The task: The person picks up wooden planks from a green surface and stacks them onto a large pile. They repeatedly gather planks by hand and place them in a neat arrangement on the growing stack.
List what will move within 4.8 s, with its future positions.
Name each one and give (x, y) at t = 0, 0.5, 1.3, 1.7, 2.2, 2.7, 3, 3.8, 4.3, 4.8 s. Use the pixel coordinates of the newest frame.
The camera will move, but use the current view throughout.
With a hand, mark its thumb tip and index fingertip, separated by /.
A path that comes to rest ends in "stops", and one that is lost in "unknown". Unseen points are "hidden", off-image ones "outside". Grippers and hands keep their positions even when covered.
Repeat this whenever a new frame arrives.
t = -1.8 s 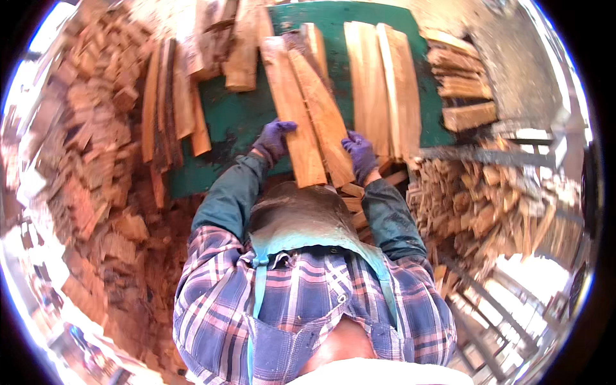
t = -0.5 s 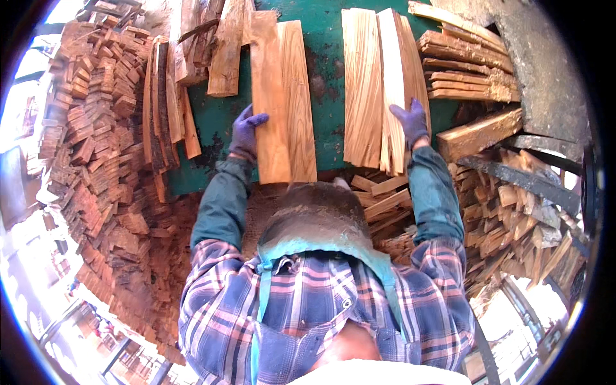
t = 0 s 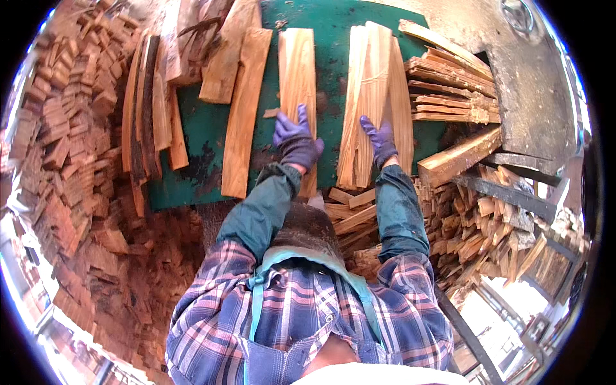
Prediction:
tapered pale plank: (373, 101) (327, 127) (103, 273) hidden hidden hidden hidden hidden hidden hidden
wide grained plank: (298, 96) (300, 133) (106, 242) hidden hidden hidden hidden hidden hidden hidden
small stack of pale planks: (353, 106) (313, 132) (106, 293) hidden hidden hidden hidden hidden hidden hidden
narrow light plank: (401, 104) (401, 104) (401, 104) (401, 104) (340, 125) (259, 135) stops
thick wooden slab: (460, 156) (460, 156) (460, 156) (460, 156) (449, 164) (411, 199) (460, 245) hidden hidden hidden
bundle of rough split planks: (452, 89) (452, 89) (452, 89) (452, 89) (452, 89) (452, 89) (452, 89) (396, 103) (376, 151) (276, 107)
left hand: (321, 139)/(301, 103) (307, 163)/(283, 134) (82, 295)/(61, 266) (132, 264)/(123, 257) (357, 178)/(365, 170) (352, 178)/(350, 164) (446, 240)/(463, 216) (365, 80)/(348, 65) (328, 165)/(326, 152) (234, 126)/(231, 110)
right hand: (361, 115)/(370, 111) (321, 174)/(321, 161) (92, 276)/(75, 251) (124, 227)/(117, 218) (419, 176)/(448, 181) (395, 202)/(389, 195) (414, 250)/(429, 235) (401, 201)/(398, 188) (351, 188)/(348, 180) (290, 150)/(279, 139)

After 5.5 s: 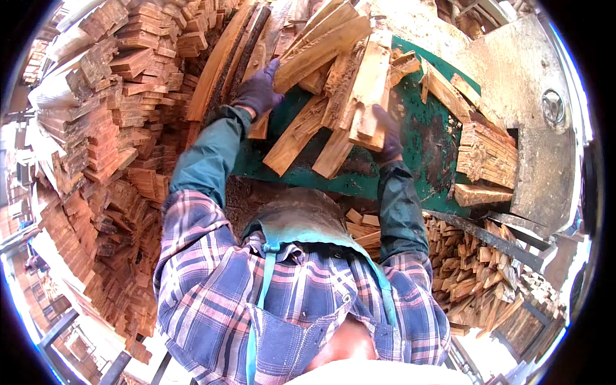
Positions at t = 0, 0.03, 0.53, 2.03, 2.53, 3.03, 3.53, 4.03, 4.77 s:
bundle of rough split planks: (322, 46) (321, 47) (311, 55) (373, 95) (373, 95) hidden hidden hidden hidden
rough brown plank: (368, 87) (369, 87) (393, 133) (383, 161) (356, 139) (199, 117) (317, 81) (406, 132) hidden
rough pale plank: (379, 111) (381, 111) (398, 151) (417, 172) (404, 156) (354, 57) (361, 76) (479, 183) (442, 148)
left hand: (282, 91)/(278, 63) (278, 85)/(273, 60) (292, 89)/(269, 66) (382, 157)/(390, 163) (340, 164)/(338, 141) (205, 139)/(213, 124) (324, 99)/(322, 82) (408, 209)/(436, 179) (407, 226)/(421, 163)
right hand: (379, 109)/(370, 103) (384, 113)/(373, 106) (386, 174)/(376, 167) (422, 213)/(406, 200) (400, 201)/(387, 183) (372, 72)/(349, 71) (336, 138)/(340, 119) (432, 185)/(434, 175) (444, 174)/(441, 155)

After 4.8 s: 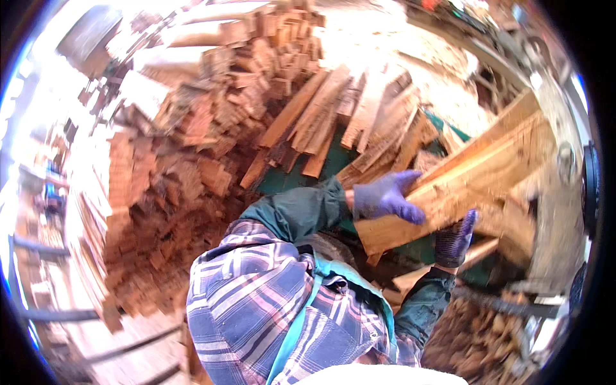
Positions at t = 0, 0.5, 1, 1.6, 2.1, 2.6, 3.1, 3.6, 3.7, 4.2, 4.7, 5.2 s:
rough pale plank: (457, 183) (190, 29) hidden hidden hidden hidden hidden hidden hidden hidden hidden hidden
sawdust-covered bundle of slats: (487, 203) (487, 203) (447, 187) (435, 233) (435, 234) (436, 214) (431, 171) outside outside hidden hidden hidden
left hand: (427, 221)/(438, 184) (231, 39)/(228, 29) (418, 158)/(420, 141) (404, 259)/(394, 243) (395, 240)/(389, 228) (408, 219)/(406, 219) (399, 220)/(393, 179) outside outside (179, 35)/(167, 22) (194, 27)/(191, 21) (205, 32)/(199, 22)
right hand: (462, 216)/(460, 203) (422, 258)/(436, 259) (410, 253)/(421, 252) (431, 286)/(417, 282) (440, 273)/(427, 268) (427, 227)/(423, 224) (422, 228)/(416, 225) outside outside (428, 214)/(425, 216) (359, 95)/(357, 97) outside

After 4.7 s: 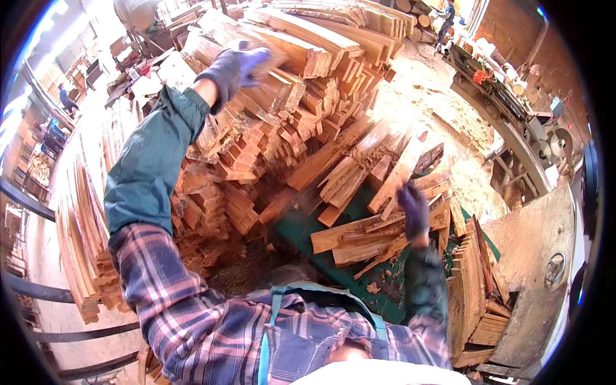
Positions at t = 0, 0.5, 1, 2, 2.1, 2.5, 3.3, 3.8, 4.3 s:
reddish bark-edged plank: hidden (310, 14) (333, 10) (415, 382) outside outside hidden hidden hidden
broad pale slab: hidden hidden hidden hidden hidden outside (460, 378) outside hidden
staggered bundle of slats: (467, 284) (467, 284) (467, 284) (467, 284) (467, 284) (467, 284) (442, 334) (442, 327) (451, 303)
left hand: (267, 51)/(263, 37) (278, 65)/(273, 46) (281, 57)/(275, 43) (396, 315)/(400, 306) (407, 325)/(408, 319) (449, 336)/(455, 332) (453, 318)/(454, 316) (444, 307)/(444, 302) (415, 309)/(416, 307)
right hand: (405, 190)/(401, 189) (334, 26)/(335, 15) (370, 18)/(375, 13) outside outside outside (442, 378)/(439, 379) outside outside

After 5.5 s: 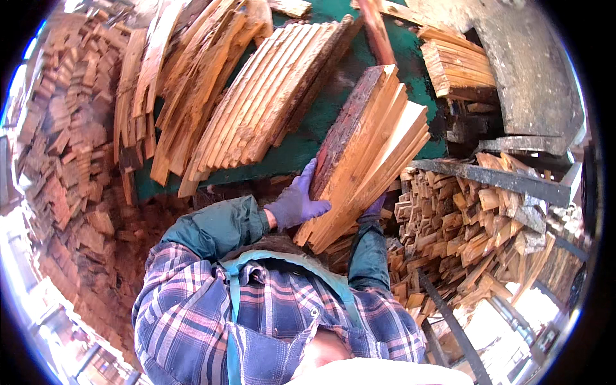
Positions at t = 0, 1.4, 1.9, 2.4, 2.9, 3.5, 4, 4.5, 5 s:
bundle of orange slats: (364, 154) (69, 354) (71, 356) (71, 356) (71, 356) hidden hidden hidden hidden
orange plank with dark bark edge: hidden (83, 350) (84, 348) (88, 373) (79, 355) (66, 301) (90, 184) hidden hidden
thin pale grained plank: hidden (36, 293) (32, 262) (17, 204) (25, 229) (65, 148) (225, 268) (372, 329) hidden
left hand: (327, 207)/(310, 161) (82, 349)/(83, 342) (84, 348)/(83, 340) (100, 374)/(91, 370) (99, 364)/(87, 355) (114, 331)/(88, 319) (224, 255)/(251, 273) (341, 365)/(360, 341) (206, 209)/(204, 189)
right hand: (387, 183)/(379, 173) (37, 291)/(27, 288) (34, 255)/(27, 246) (13, 193)/(11, 188) (28, 234)/(26, 228) (166, 185)/(156, 168) (271, 313)/(271, 302) (331, 315)/(344, 305) (324, 226)/(326, 222)

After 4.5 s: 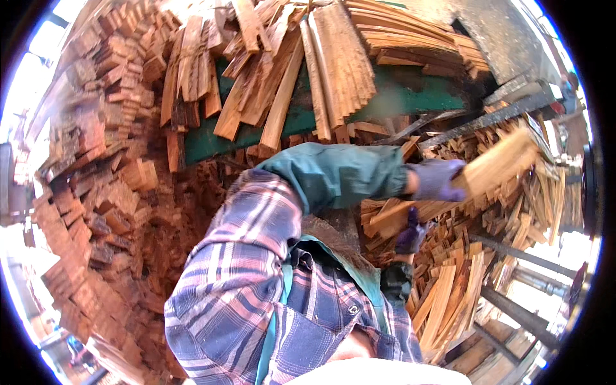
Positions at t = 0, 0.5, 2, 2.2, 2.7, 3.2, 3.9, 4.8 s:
staggered bundle of slats: (342, 65) (342, 65) (319, 109) (318, 111) (316, 127) (99, 197) (93, 355) hidden
narrow bark-edged plank: hidden hidden (343, 73) (343, 77) hidden hidden hidden (342, 140)
left hand: (462, 199)/(462, 173) (281, 110)/(284, 86) (310, 147)/(291, 131) (308, 131)/(294, 119) (306, 150)/(290, 126) (179, 376)/(87, 300) outside (335, 240)/(319, 209)
right hand: (414, 210)/(420, 204) (377, 146)/(377, 146) (359, 148)/(352, 153) (352, 130)/(348, 131) (348, 118)/(334, 123) (111, 81)/(100, 76) (106, 368)/(106, 351) (357, 236)/(360, 156)

